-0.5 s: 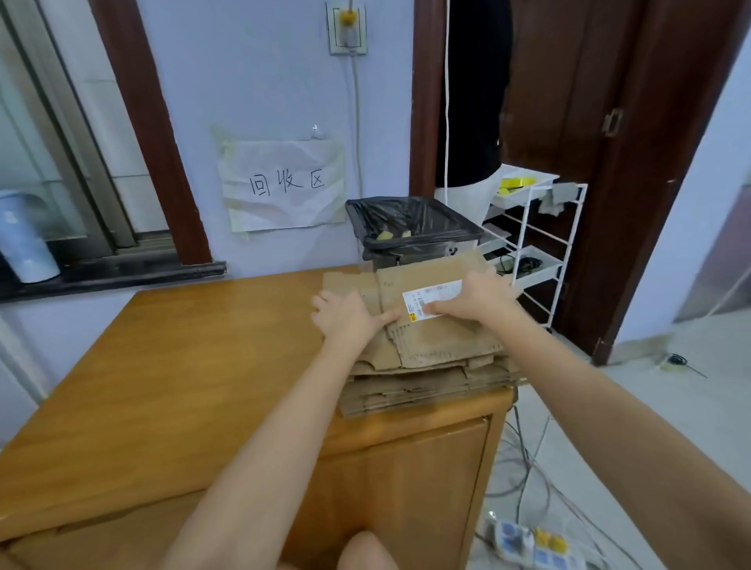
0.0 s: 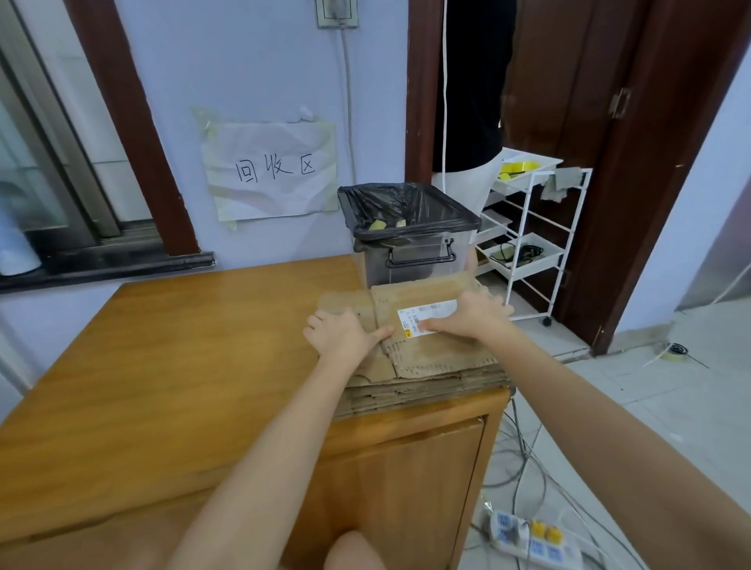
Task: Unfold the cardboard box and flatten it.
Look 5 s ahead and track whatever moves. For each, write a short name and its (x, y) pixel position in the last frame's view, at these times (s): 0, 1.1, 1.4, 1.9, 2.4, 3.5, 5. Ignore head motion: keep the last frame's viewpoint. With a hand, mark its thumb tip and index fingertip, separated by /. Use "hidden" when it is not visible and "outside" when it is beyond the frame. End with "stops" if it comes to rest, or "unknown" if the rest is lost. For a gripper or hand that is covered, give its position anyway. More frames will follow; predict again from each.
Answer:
stack of flattened cardboard boxes: (413, 338) (417, 342) (417, 341) (414, 343) (368, 353) (257, 294) (275, 274)
left hand: (396, 326)/(348, 329) (356, 326)/(313, 319) (359, 327)/(316, 317) (380, 339)/(317, 320) (333, 349)/(270, 326) (232, 298)/(180, 280) (263, 316)/(259, 278)
right hand: (417, 323)/(462, 303) (442, 318)/(481, 306) (459, 318)/(481, 304) (438, 332)/(478, 302) (386, 349)/(430, 311) (276, 294)/(320, 264) (284, 308)/(287, 274)

